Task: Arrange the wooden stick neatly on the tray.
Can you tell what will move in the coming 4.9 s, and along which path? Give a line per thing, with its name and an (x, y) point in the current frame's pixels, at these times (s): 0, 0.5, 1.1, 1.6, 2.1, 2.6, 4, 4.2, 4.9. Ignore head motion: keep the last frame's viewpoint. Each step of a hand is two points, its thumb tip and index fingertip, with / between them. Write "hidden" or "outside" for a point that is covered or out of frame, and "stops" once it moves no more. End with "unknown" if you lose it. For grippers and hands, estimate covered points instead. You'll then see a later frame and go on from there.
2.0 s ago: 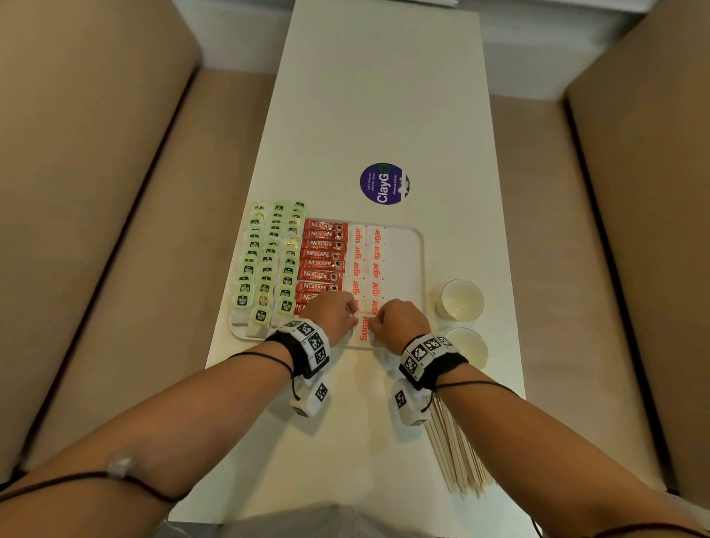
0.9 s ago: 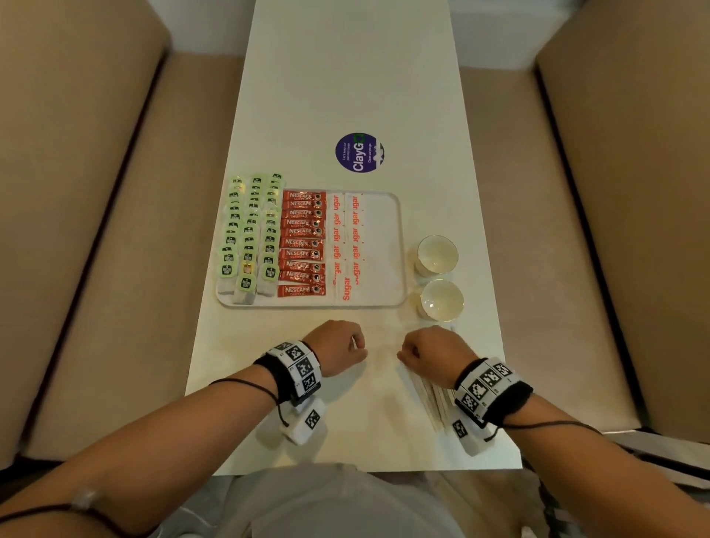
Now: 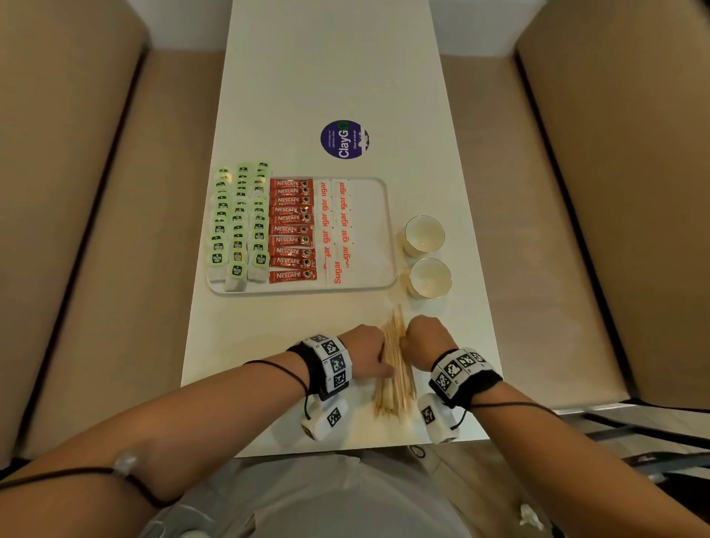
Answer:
large bunch of wooden stir sticks: (395, 366) (334, 351) (324, 330) (322, 329) (319, 343) (316, 350) stops
small bundle of wooden stir sticks: hidden hidden hidden hidden hidden (315, 329) (316, 294) (317, 297) (316, 278)
left hand: (394, 371)/(369, 365) (329, 340)/(327, 335) (318, 359)/(322, 314) (314, 342)/(317, 330) (311, 341)/(309, 334) (308, 332)/(307, 329) (324, 307)/(319, 309) (326, 314)/(325, 298) (334, 292)/(323, 277)
right hand: (411, 340)/(417, 347) (356, 328)/(356, 328) (344, 337)/(339, 338) (323, 352)/(326, 318) (323, 332)/(328, 328) (323, 326)/(324, 324) (313, 252)/(314, 278) (315, 272)/(327, 294) (334, 246)/(337, 271)

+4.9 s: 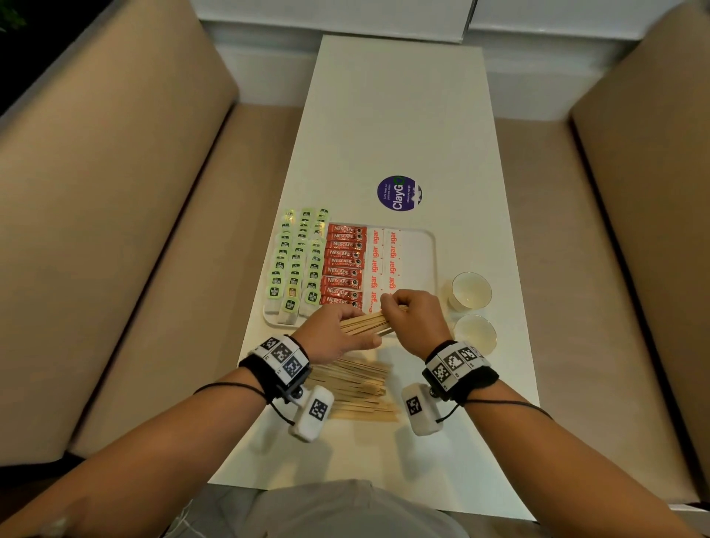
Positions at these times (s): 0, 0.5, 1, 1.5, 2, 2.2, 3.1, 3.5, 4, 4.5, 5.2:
small bundle of wooden stir sticks: (366, 324) (370, 323) (371, 326) (368, 343) (367, 332) (366, 334) (411, 258) (409, 252) (409, 252) (408, 253) (407, 260)
left hand: (383, 339)/(373, 323) (374, 334)/(361, 342) (376, 337)/(367, 340) (367, 355)/(352, 351) (365, 304)/(363, 321) (367, 299)/(350, 324) (382, 234)/(380, 234) (396, 242)/(396, 239) (403, 242)/(401, 238) (405, 238)/(400, 233) (402, 251)/(400, 234)
right hand: (386, 295)/(387, 319) (381, 287)/(388, 315) (379, 288)/(378, 321) (363, 359)/(385, 353) (362, 342)/(377, 348) (355, 341)/(369, 343) (408, 262)/(411, 275) (410, 256)/(414, 264) (406, 252)/(418, 256) (410, 259)/(407, 257) (420, 257)/(413, 254)

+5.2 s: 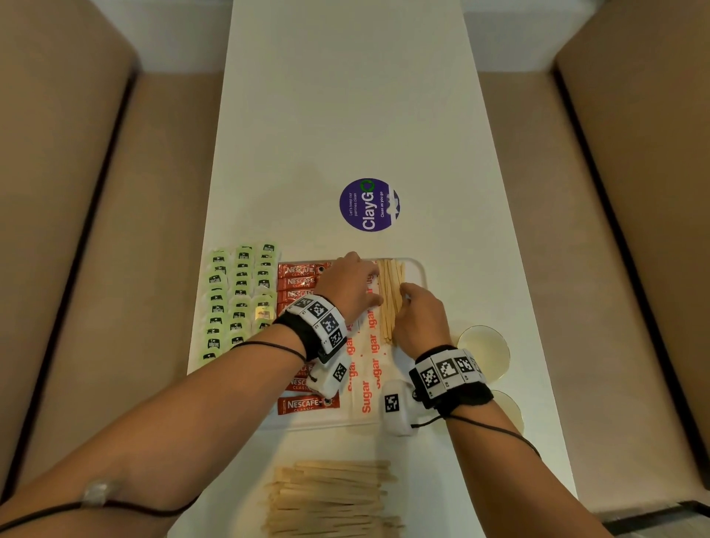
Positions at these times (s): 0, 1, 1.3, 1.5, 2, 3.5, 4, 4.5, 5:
small bundle of wooden stir sticks: hidden hidden hidden hidden hidden (347, 505) (347, 484) (350, 492) (357, 475)
left hand: (382, 297)/(377, 269) (389, 322)/(377, 272) (387, 319)/(372, 269) (387, 318)/(373, 267) (361, 392)/(362, 354) (327, 501)/(311, 518) (340, 497)/(328, 482) (348, 497)/(320, 510) (376, 491)/(359, 482)
right hand: (408, 304)/(398, 297) (407, 292)/(398, 289) (407, 290)/(399, 280) (409, 290)/(403, 277) (380, 354)/(373, 332) (363, 492)/(367, 491) (373, 483)/(371, 479) (340, 521)/(355, 479) (353, 443)/(380, 476)

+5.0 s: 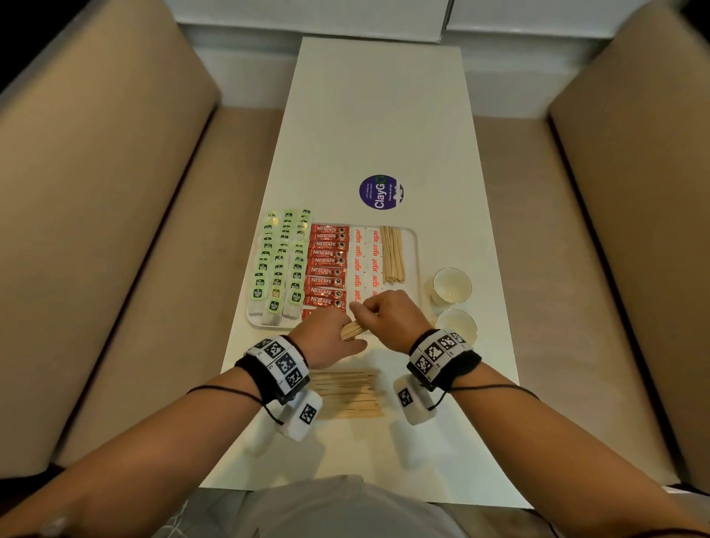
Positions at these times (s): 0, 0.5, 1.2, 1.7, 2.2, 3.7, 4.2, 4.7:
small bundle of wooden stir sticks: (353, 329) (341, 299) (344, 314) (361, 299) (398, 238) (406, 241) (406, 244) (411, 256)
left hand: (364, 343)/(354, 342) (319, 258)/(339, 292) (340, 295)/(323, 313) (364, 262)/(348, 280) (377, 233)/(372, 228) (387, 265)/(389, 237) (385, 264)/(389, 235) (391, 277)/(406, 246)
right hand: (352, 302)/(368, 329) (366, 275)/(370, 306) (352, 314)/(361, 334) (353, 304)/(369, 311) (393, 240)/(402, 254) (391, 263)/(399, 249) (389, 273)/(392, 266) (399, 306)/(393, 301)

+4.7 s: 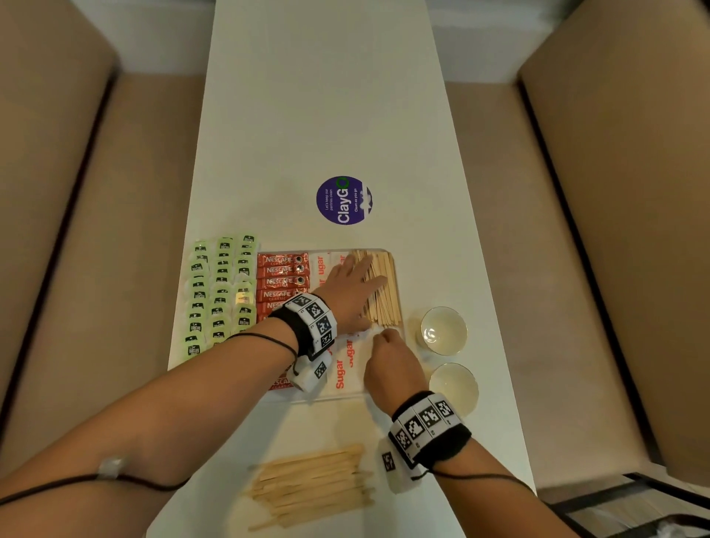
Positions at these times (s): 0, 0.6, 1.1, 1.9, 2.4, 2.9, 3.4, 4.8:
left hand: (368, 322)/(383, 277) (370, 324)/(388, 286) (347, 294)/(372, 264) (349, 291)/(373, 271) (355, 292)/(373, 272) (348, 298)/(364, 266) (316, 452)/(317, 411) (305, 495)/(300, 485)
right hand: (381, 361)/(373, 351) (383, 349)/(377, 347) (381, 348)/(377, 348) (362, 347)/(354, 346) (367, 342)/(363, 345) (370, 344)/(367, 338) (334, 463)/(333, 424) (334, 481)/(337, 469)

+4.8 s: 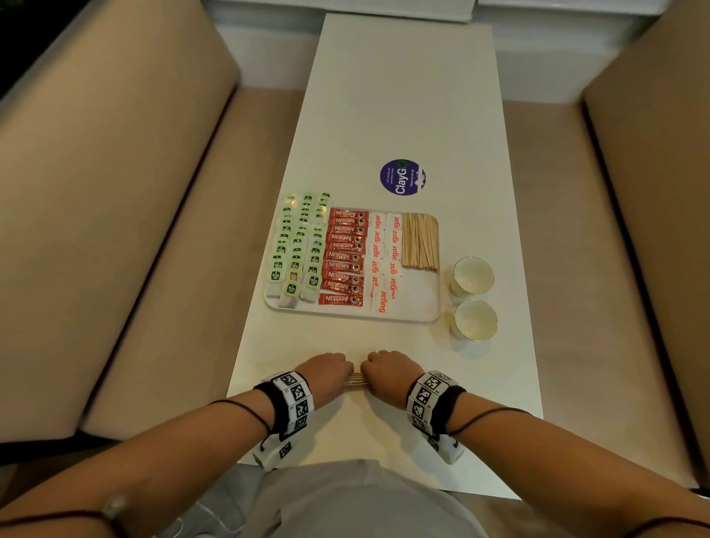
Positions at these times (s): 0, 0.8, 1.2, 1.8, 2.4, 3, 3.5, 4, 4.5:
large bunch of wooden stir sticks: (355, 380) (357, 372) (354, 368) (364, 299) (331, 336) (333, 349) (340, 344) (351, 326) (356, 309)
single wooden stir stick: hidden hidden hidden (344, 386) (344, 386) (341, 390) (357, 357) (363, 338) hidden
left hand: (345, 382)/(341, 377) (342, 379)/(339, 377) (356, 376)/(346, 373) (370, 315)/(358, 319) (331, 353)/(315, 359) (325, 367)/(326, 377) (334, 359)/(331, 369) (348, 338)/(343, 347) (356, 323)/(350, 330)
right hand: (369, 376)/(372, 372) (370, 368)/(371, 364) (365, 366)/(370, 361) (376, 257)/(378, 282) (368, 320)/(368, 321) (372, 372)/(382, 372) (380, 358)/(370, 353) (378, 327)/(373, 328) (385, 295)/(379, 291)

